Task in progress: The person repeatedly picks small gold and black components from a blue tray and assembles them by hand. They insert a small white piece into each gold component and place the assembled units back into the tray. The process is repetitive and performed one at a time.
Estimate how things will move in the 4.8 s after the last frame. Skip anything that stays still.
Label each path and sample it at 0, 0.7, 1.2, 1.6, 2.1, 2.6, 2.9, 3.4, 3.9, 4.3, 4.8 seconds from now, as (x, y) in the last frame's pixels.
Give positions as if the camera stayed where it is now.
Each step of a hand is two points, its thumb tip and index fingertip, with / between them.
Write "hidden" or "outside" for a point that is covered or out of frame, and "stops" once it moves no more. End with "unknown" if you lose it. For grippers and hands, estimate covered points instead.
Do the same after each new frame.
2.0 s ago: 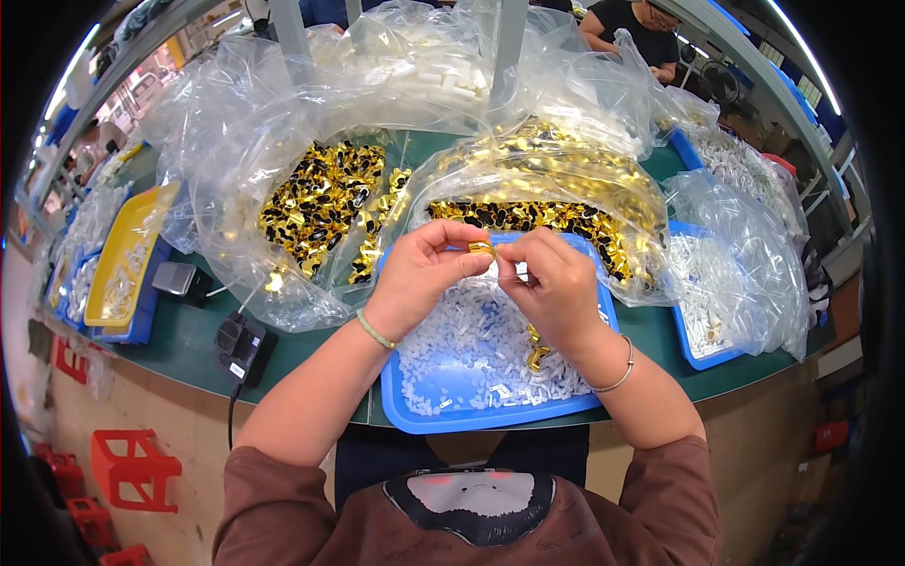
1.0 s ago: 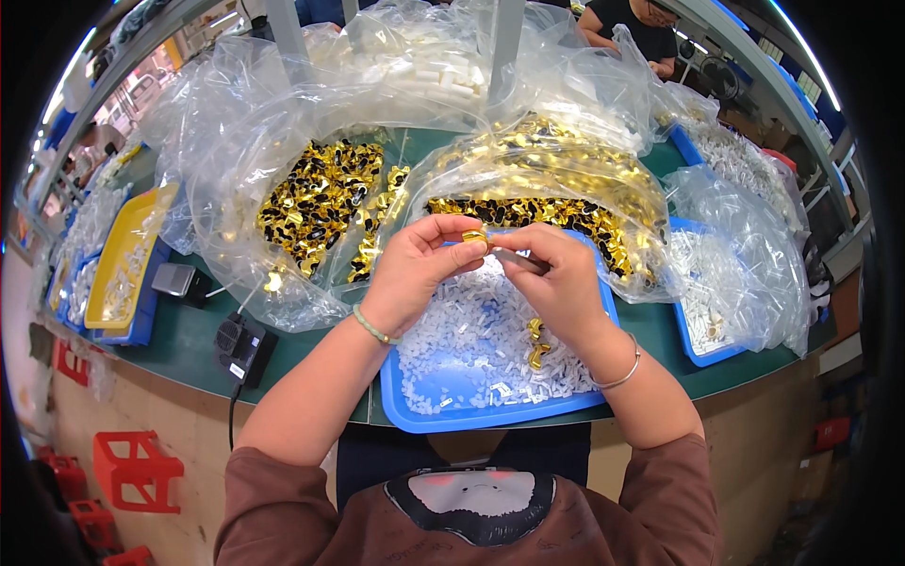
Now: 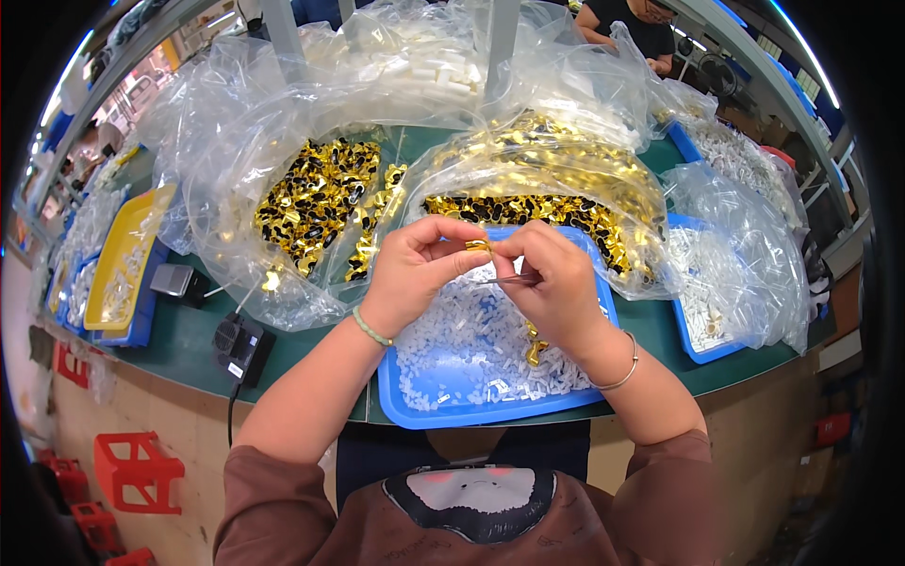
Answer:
metal tweezers: (509, 280) (450, 415) (449, 361) (498, 398) (514, 405) (531, 256) (551, 287) (519, 304) (524, 288) (523, 293) (517, 281)
gold and black curved component: (478, 245) (434, 202) (435, 202) (441, 201) (440, 201) (441, 204) (455, 220) (469, 232) (471, 238) (466, 226) (470, 237)
left hand: (477, 259)/(477, 236) (440, 206)/(433, 189) (443, 208)/(436, 191) (447, 208)/(440, 190) (450, 209)/(442, 191) (443, 212)/(440, 191) (455, 228)/(458, 204) (466, 236)/(473, 215) (465, 235)/(474, 216) (455, 225)/(466, 211) (461, 231)/(474, 218)
right hand: (502, 268)/(503, 259) (457, 393)/(435, 382) (455, 349)/(448, 334) (503, 379)/(483, 367) (526, 390)/(504, 379) (517, 265)/(516, 248) (541, 304)/(535, 284) (523, 321)/(518, 303) (520, 303)/(516, 292) (528, 310)/(524, 292) (522, 295)/(517, 281)

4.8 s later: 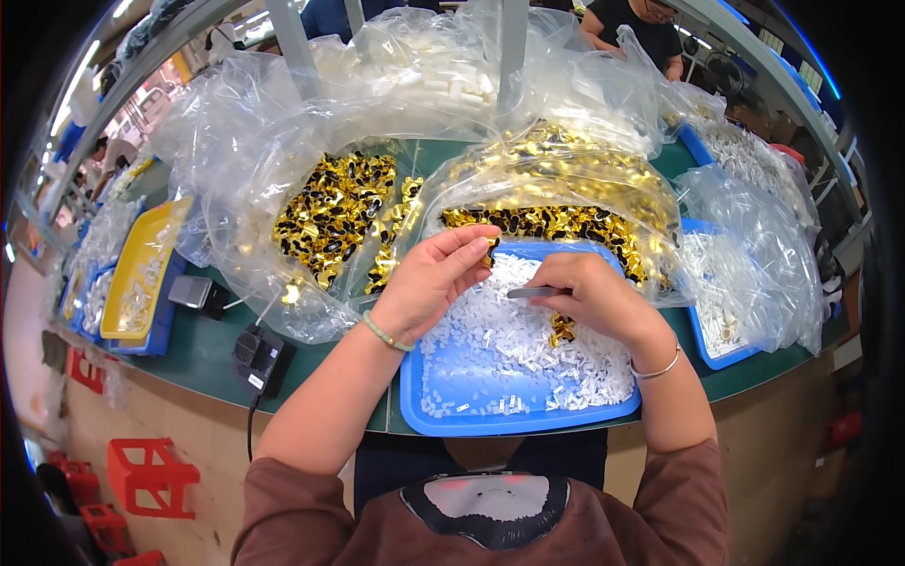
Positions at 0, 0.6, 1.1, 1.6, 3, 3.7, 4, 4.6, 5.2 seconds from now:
metal tweezers: (536, 291) (550, 263) (522, 273) (516, 276) (543, 255) (586, 264) (564, 276) (542, 292) (583, 286)
gold and black curved component: (489, 249) (506, 268) (504, 276) (504, 272) (501, 271) (487, 263) (496, 262) (495, 264) (477, 260)
left hand: (481, 244)/(493, 230) (492, 258)/(510, 248) (494, 266)/(514, 255) (494, 264)/(514, 254) (498, 273)/(513, 260) (486, 267)/(497, 254) (488, 265)/(501, 251) (486, 265)/(500, 253) (470, 252)/(484, 245)
right hand: (540, 306)/(535, 292) (536, 274)/(535, 260) (520, 285)/(516, 268) (517, 284)/(523, 269) (532, 265)/(533, 254) (546, 265)/(546, 248) (531, 280)/(531, 267) (522, 289)/(515, 281) (543, 275)/(544, 268)

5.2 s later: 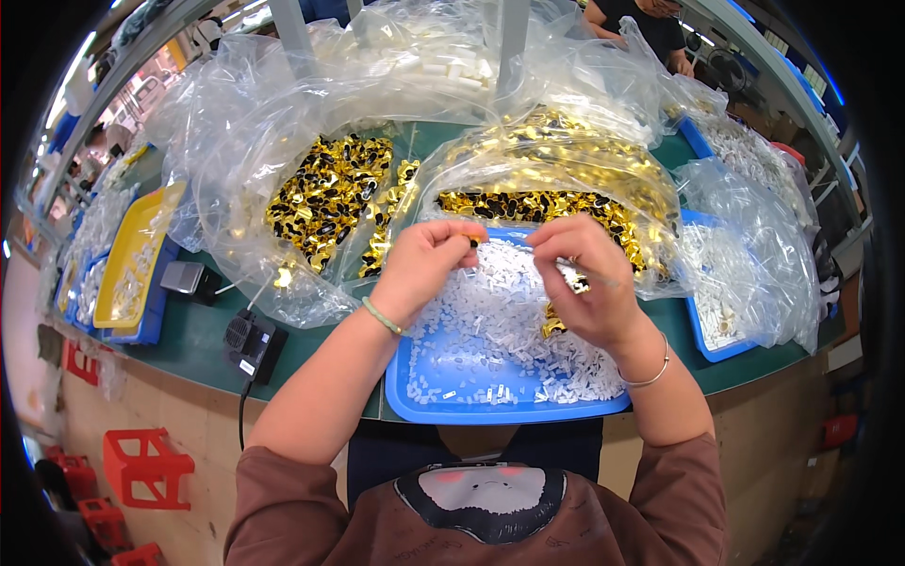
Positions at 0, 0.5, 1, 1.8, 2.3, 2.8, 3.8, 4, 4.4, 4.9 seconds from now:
metal tweezers: (583, 272) (540, 267) (554, 301) (560, 276) (567, 269) (559, 245) (556, 261) (551, 267) (543, 269) (533, 265)
gold and black curved component: hidden (555, 310) (551, 318) (493, 240) (491, 241) (507, 258) stops
left hand: (466, 235)/(480, 228) (431, 199)/(448, 188) (499, 281)/(509, 268) (480, 235)/(495, 224) (479, 235)/(495, 222) (492, 250)/(513, 241) stops
right hand: (542, 260)/(543, 252) (545, 275)/(537, 265) (563, 331)/(555, 307) (542, 294)/(541, 281) (543, 291)/(539, 279) (531, 262)/(532, 258) (518, 265)/(525, 257) (518, 266)/(529, 259) (518, 270)/(523, 256) (517, 267)/(526, 250)

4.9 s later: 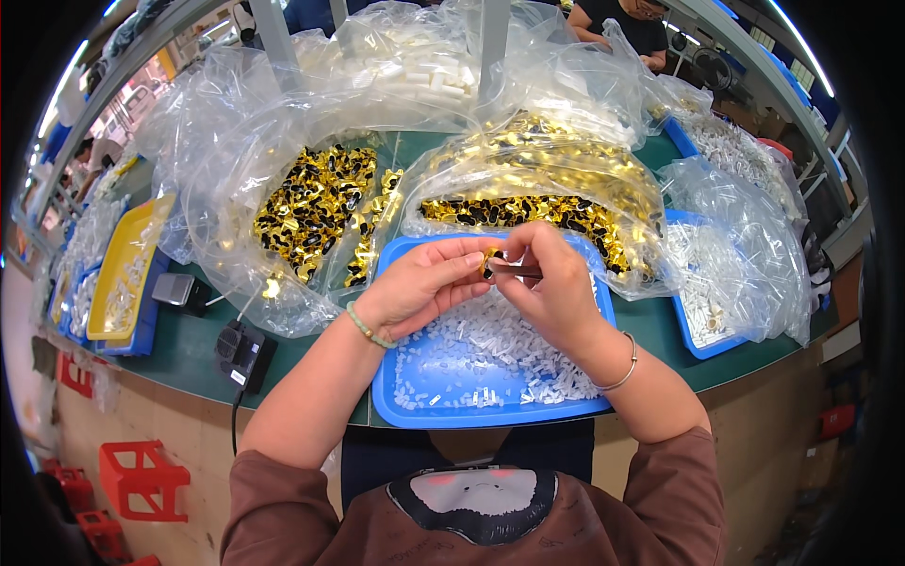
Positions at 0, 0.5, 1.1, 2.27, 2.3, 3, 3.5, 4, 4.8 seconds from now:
metal tweezers: (515, 270) (508, 260) (513, 275) (515, 265) (516, 265) (496, 316) (530, 256) (534, 253) (556, 251)
gold and black curved component: (491, 263) (488, 263) (492, 268) (480, 264) (481, 264) (471, 241) (472, 239) (482, 257) (492, 263)
left hand: (474, 255)/(497, 245) (485, 269)/(494, 250) (482, 270)/(496, 254) (482, 269)/(500, 254) (483, 267)/(500, 254) (457, 230)/(477, 232) (466, 242)/(483, 236) (473, 249)/(492, 244) (478, 254)/(494, 250)
right hand: (499, 272)/(507, 255) (504, 267)/(503, 255) (502, 279)/(500, 261) (507, 275)/(501, 255) (507, 275)/(501, 256) (505, 327)/(499, 317) (508, 264)/(503, 256) (505, 264)/(501, 254) (511, 259)/(509, 247)

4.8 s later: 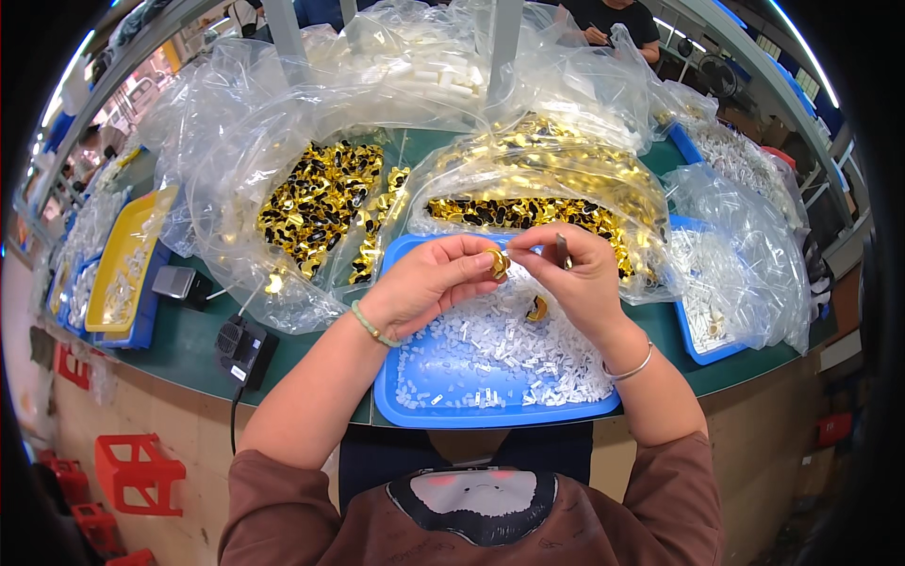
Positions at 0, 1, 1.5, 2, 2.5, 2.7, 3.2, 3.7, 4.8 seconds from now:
metal tweezers: (561, 253) (540, 312) (533, 314) (558, 234) (551, 244) (550, 244) (549, 284) (554, 266) (546, 265)
gold and black curved component: (537, 308) (537, 308) (537, 308) (537, 308) (537, 308) (537, 308) (538, 312) (528, 277) (508, 271)
left hand: (484, 255)/(499, 250) (486, 260)/(500, 257) (483, 256)/(494, 251) (496, 271)/(502, 259) (496, 276)/(502, 266) (495, 278)/(504, 265) (311, 183)/(351, 169) (503, 313)/(511, 273) (495, 281)/(496, 265)
right hand: (517, 260)/(515, 248) (522, 278)/(514, 270) (519, 278)/(510, 269) (518, 265)/(519, 251) (515, 273)/(507, 261) (516, 275)/(507, 263) (546, 308)/(540, 287) (534, 288)/(538, 268) (522, 279)/(529, 267)

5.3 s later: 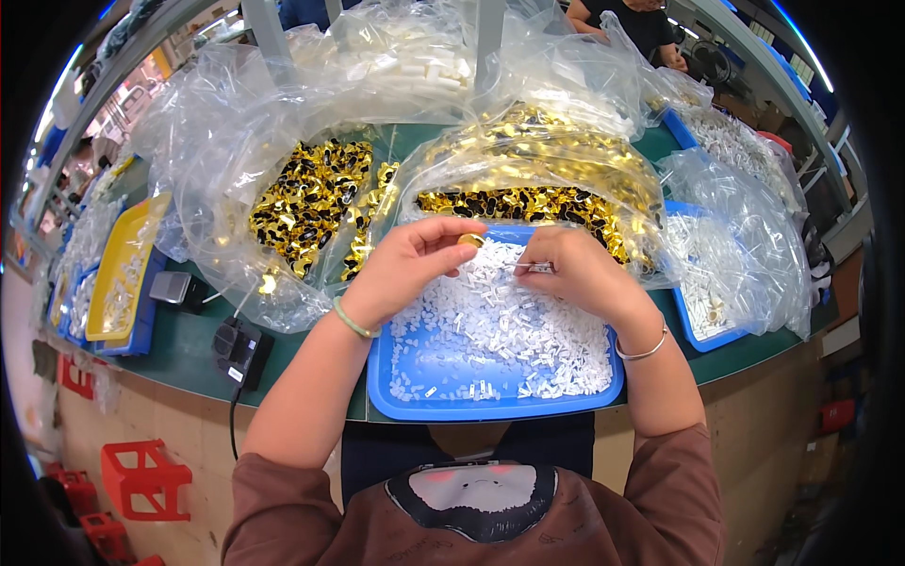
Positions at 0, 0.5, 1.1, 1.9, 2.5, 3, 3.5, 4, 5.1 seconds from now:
metal tweezers: (534, 265) (518, 264) (541, 250) (530, 239) (528, 241) (529, 240) (525, 239) (490, 252) (524, 277)
gold and black curved component: (470, 239) (465, 237) (483, 252) (489, 252) (495, 263) (495, 263) (489, 249) (489, 257) (458, 243)
left hand: (469, 253)/(481, 232) (455, 231)/(473, 218) (473, 252)/(482, 234) (480, 264)/(485, 244) (482, 271)/(491, 252) (484, 275)/(491, 256) (479, 261)/(483, 239) (478, 262)/(481, 245) (451, 241)/(461, 234)
right hand: (526, 283)/(524, 267) (524, 285)/(519, 273) (520, 269)/(521, 260) (509, 254)/(519, 227) (508, 262)/(519, 228) (507, 262)/(520, 231) (501, 259)/(503, 234) (498, 269)/(498, 251) (518, 285)/(514, 276)

